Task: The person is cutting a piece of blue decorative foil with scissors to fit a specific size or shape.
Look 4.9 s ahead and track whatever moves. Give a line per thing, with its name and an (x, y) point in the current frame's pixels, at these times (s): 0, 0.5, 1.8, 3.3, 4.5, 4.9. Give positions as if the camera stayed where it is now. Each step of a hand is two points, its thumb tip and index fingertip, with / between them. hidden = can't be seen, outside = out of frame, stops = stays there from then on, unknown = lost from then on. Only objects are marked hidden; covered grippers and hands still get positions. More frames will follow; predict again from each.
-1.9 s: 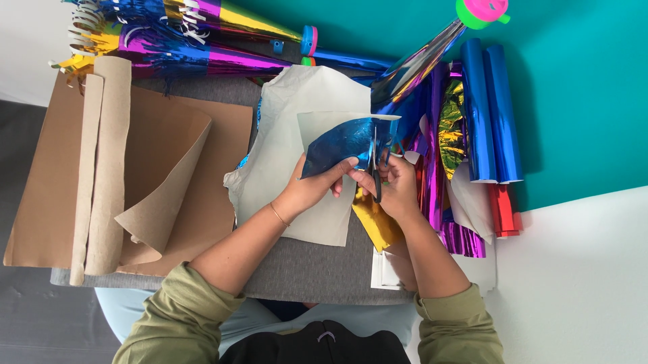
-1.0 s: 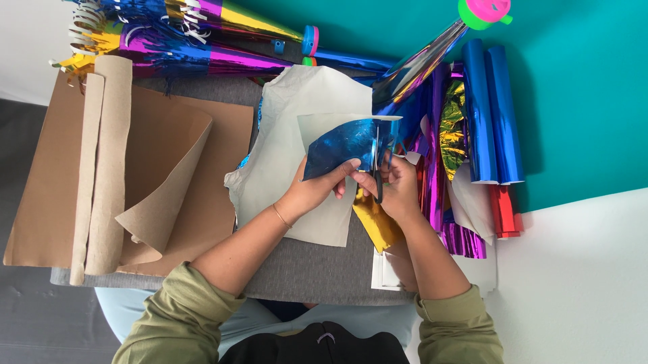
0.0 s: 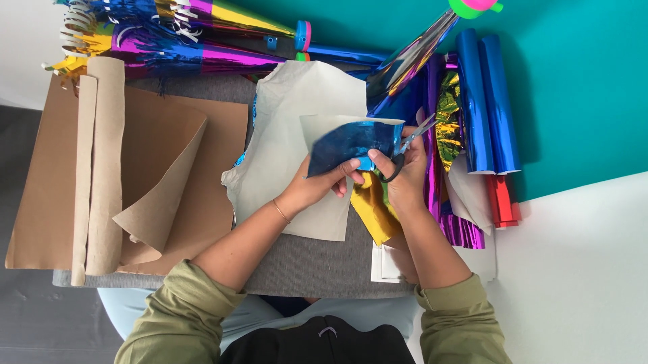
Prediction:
blue foil piece: (353, 144) (362, 135) (346, 133) (344, 130) (309, 111) (313, 115)
black-handled scissors: (405, 149) (407, 149) (396, 146) (396, 147) (344, 170) (347, 170)
left hand: (359, 158)/(359, 177) (345, 143)/(341, 158) (340, 134)/(346, 154) (350, 164)/(349, 170) (316, 128)/(322, 138) (323, 131)/(329, 143)
right hand: (366, 153)/(396, 134) (373, 146)/(405, 127) (362, 153)/(386, 134) (362, 153)/(388, 136) (334, 183)/(342, 165) (337, 179)/(345, 162)

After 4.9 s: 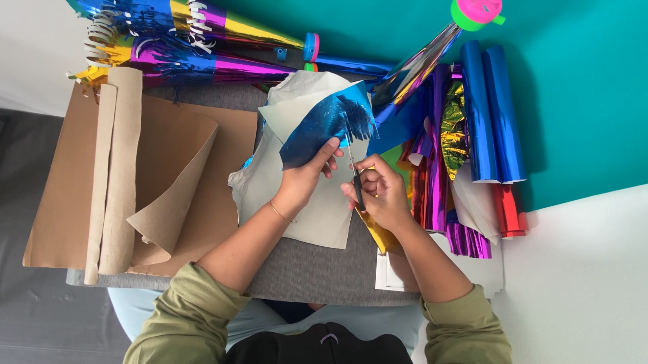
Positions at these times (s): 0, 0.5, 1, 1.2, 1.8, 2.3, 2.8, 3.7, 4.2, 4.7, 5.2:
blue foil piece: (324, 121) (322, 120) (321, 120) (324, 124) (332, 130) (335, 134) (332, 132) (317, 123) (323, 127) (334, 133) (332, 133)
left hand: (333, 138)/(339, 149) (331, 137)/(336, 147) (331, 137)/(336, 147) (333, 138)/(337, 149) (339, 143)/(343, 157) (344, 151)/(348, 165) (341, 146)/(344, 159) (329, 138)/(335, 149) (338, 142)/(342, 155) (343, 148)/(349, 164) (342, 149)/(346, 161)

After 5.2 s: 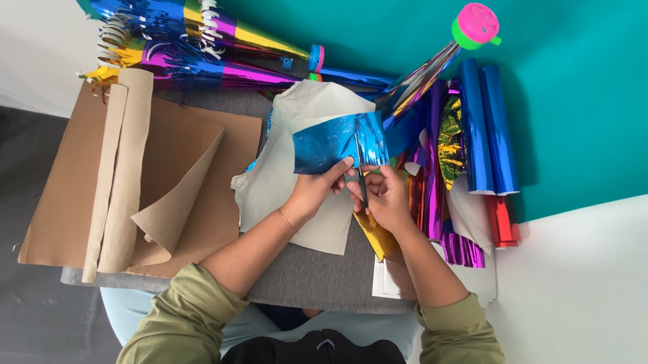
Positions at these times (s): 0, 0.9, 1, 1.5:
blue foil piece: (339, 142) (346, 147) (351, 151) (358, 154)
black-handled scissors: (361, 176) (382, 174) (382, 172) (385, 178)
left hand: (349, 157)/(351, 169) (350, 164)/(353, 178) (353, 169)/(355, 183) (355, 175)/(356, 188)
right hand: (351, 183)/(361, 170) (363, 174)/(378, 161) (364, 173)/(379, 160) (368, 175)/(384, 163)

